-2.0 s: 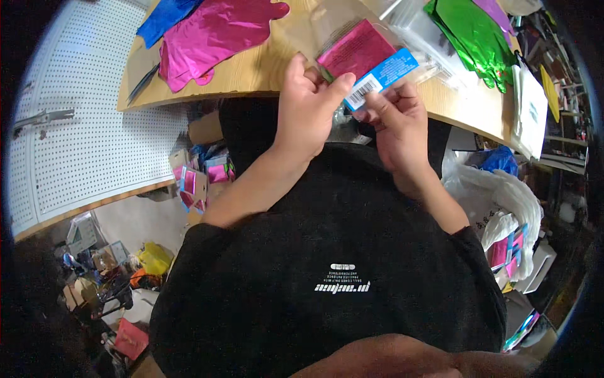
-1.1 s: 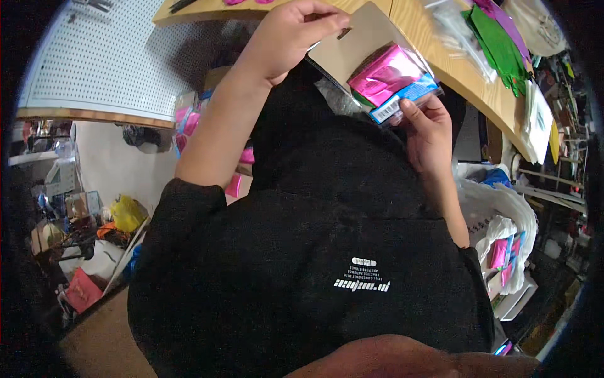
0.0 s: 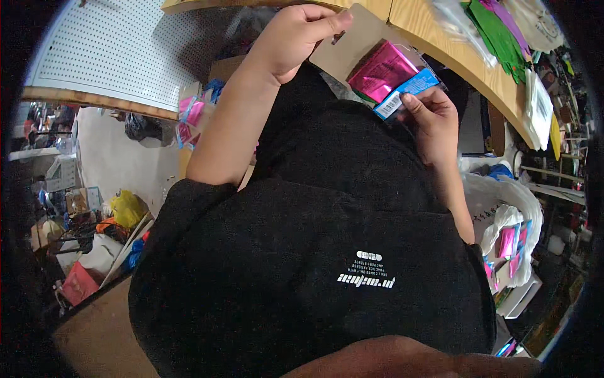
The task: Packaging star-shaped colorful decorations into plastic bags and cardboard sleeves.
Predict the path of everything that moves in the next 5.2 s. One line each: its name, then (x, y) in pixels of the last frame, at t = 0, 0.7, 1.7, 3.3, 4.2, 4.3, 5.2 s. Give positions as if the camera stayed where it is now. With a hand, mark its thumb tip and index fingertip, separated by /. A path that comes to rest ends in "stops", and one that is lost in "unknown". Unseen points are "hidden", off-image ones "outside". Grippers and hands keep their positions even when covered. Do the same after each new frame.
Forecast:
clear packet with cardboard backing, folded foil balloons and blue label: (376, 62) (377, 62) (375, 65) (388, 31) outside outside outside
left hand: (340, 19)/(344, 23) (340, 14)/(343, 23) (329, 25)/(337, 26) (365, 18)/(360, 4) (405, 17)/(406, 5) (405, 17)/(405, 5) unknown
right hand: (407, 95)/(408, 99) (408, 94)/(414, 98) (406, 94)/(409, 100) (435, 52)/(433, 42) outside outside (432, 37)/(438, 37)

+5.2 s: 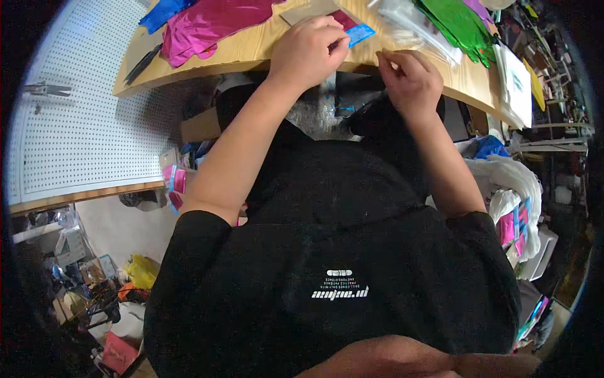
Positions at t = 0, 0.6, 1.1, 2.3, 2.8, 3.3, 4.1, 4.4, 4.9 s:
clear packet with cardboard backing, folded foil balloons and blue label: (331, 20) (335, 22) (340, 30) (349, 121) (360, 123) (361, 128) (358, 129) (349, 118) (361, 122)
right hand: (383, 58)/(389, 56) (384, 47)/(382, 35) (378, 44)/(382, 27) (373, 88)/(367, 69) (365, 101)/(357, 71) (371, 104)/(364, 77) (364, 103)/(357, 79) (374, 99)/(367, 78) (396, 91)/(388, 67)

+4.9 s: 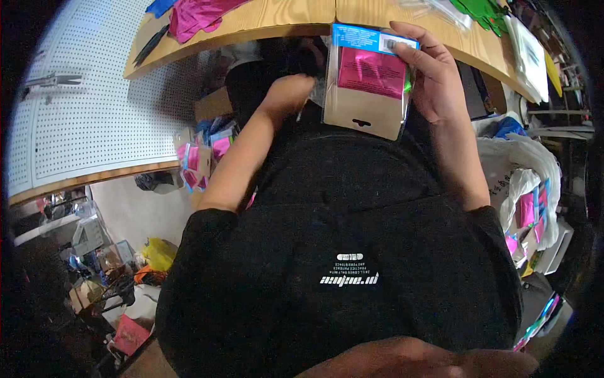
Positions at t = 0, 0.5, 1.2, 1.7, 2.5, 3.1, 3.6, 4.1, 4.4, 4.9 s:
clear packet with cardboard backing, folded foil balloons and blue label: (368, 79) (368, 81) (356, 89) (348, 89) (183, 85) hidden hidden hidden hidden hidden
pink foil star balloon: (203, 11) (203, 11) (203, 11) (203, 11) (203, 11) (203, 11) outside outside outside outside
left hand: (314, 92)/(310, 84) (315, 49)/(321, 47) (330, 57)/(336, 50) (324, 60)/(320, 41) (164, 101)/(159, 103) (244, 3)/outside outside outside unknown
right hand: (401, 46)/(392, 24) (399, 50)/(398, 45) (392, 55)/(386, 48) (383, 50)/(384, 36) (361, 54)/(359, 42) outside outside outside outside outside

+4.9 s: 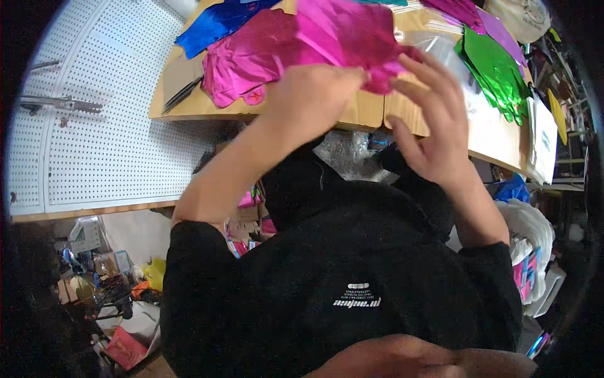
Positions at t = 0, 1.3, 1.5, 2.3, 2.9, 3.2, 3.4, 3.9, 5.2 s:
pink foil star balloon: (347, 38) (354, 95) (354, 95) (354, 95) (354, 95) (354, 95) (354, 95) hidden hidden
royal blue foil star balloon: (219, 25) (225, 15) (213, 22) (166, 33) (204, 23) (300, 53) (339, 68) (367, 77) (365, 82)
left hand: (346, 87)/(357, 75) (231, 22)/(222, 27) (212, 21)/(208, 30) (120, 26)/(121, 32) (184, 10)/(175, 6) (336, 94)/(341, 81) (376, 120)/(371, 98) (342, 89)/(337, 70) outside
right hand: (396, 112)/(398, 76) (249, 31)/(244, 10) (238, 40)/(235, 20) (233, 45)/(234, 26) outside/(255, 1) (357, 36)/(361, 19) (397, 75)/(402, 40) (413, 90)/(428, 58) outside

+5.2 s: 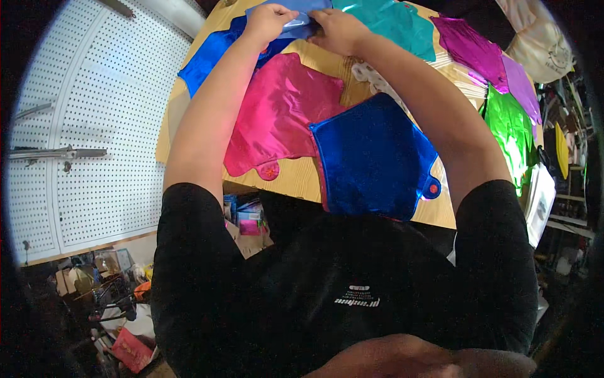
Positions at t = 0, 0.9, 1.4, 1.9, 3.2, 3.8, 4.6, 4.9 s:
matte periwinkle star balloon: (294, 17) (227, 11) (265, 45) (348, 139) (368, 156) stops
teal foil star balloon: (392, 23) (392, 23) (392, 23) (392, 23) (392, 23) (395, 31) (376, 29) (369, 24)
left hand: (295, 16)/(289, 15) outside outside (368, 188)/(380, 178) (385, 46)/(391, 31) (384, 41)/(378, 35) (366, 16)/(360, 16) outside/(339, 0)
right hand: (309, 36)/(313, 15) (310, 40)/(314, 30) (322, 37)/(326, 23) (417, 139)/(411, 101) (430, 141)/(449, 112) (422, 79)/(431, 63) (396, 46)/(403, 25) (396, 53)/(405, 33)

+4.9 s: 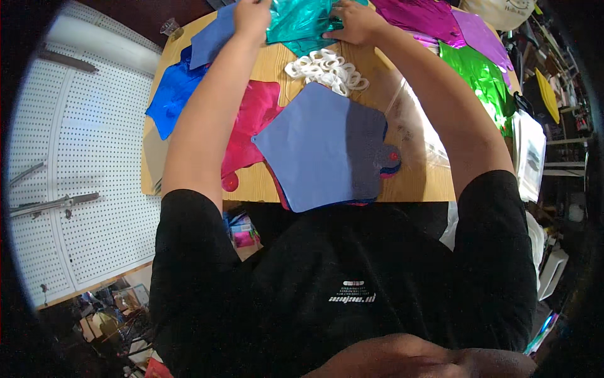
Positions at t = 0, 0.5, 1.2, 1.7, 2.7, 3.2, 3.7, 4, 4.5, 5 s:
teal foil star balloon: (300, 19) (314, 56) (342, 153) (330, 166) (328, 154) stops
purple-magenta foil star balloon: (420, 19) (420, 19) (420, 19) (420, 19) (420, 19) (420, 19) (432, 22) (413, 17) outside (332, 51)
left hand: outside/(266, 5) outside (297, 181)/(308, 173) (275, 170)/(276, 161) (354, 65)/(361, 52) (409, 31)/(411, 23) (413, 24)/(411, 17) outside outside (342, 90)/(351, 81)
right hand: (330, 39)/(336, 16) (315, 39)/(328, 12) (377, 135)/(379, 89) (380, 153)/(401, 91) (415, 128)/(438, 89) (449, 95)/(462, 72) (445, 43)/(454, 32) (435, 38)/(438, 35) (423, 32)/(427, 30) (456, 38)/(421, 42)

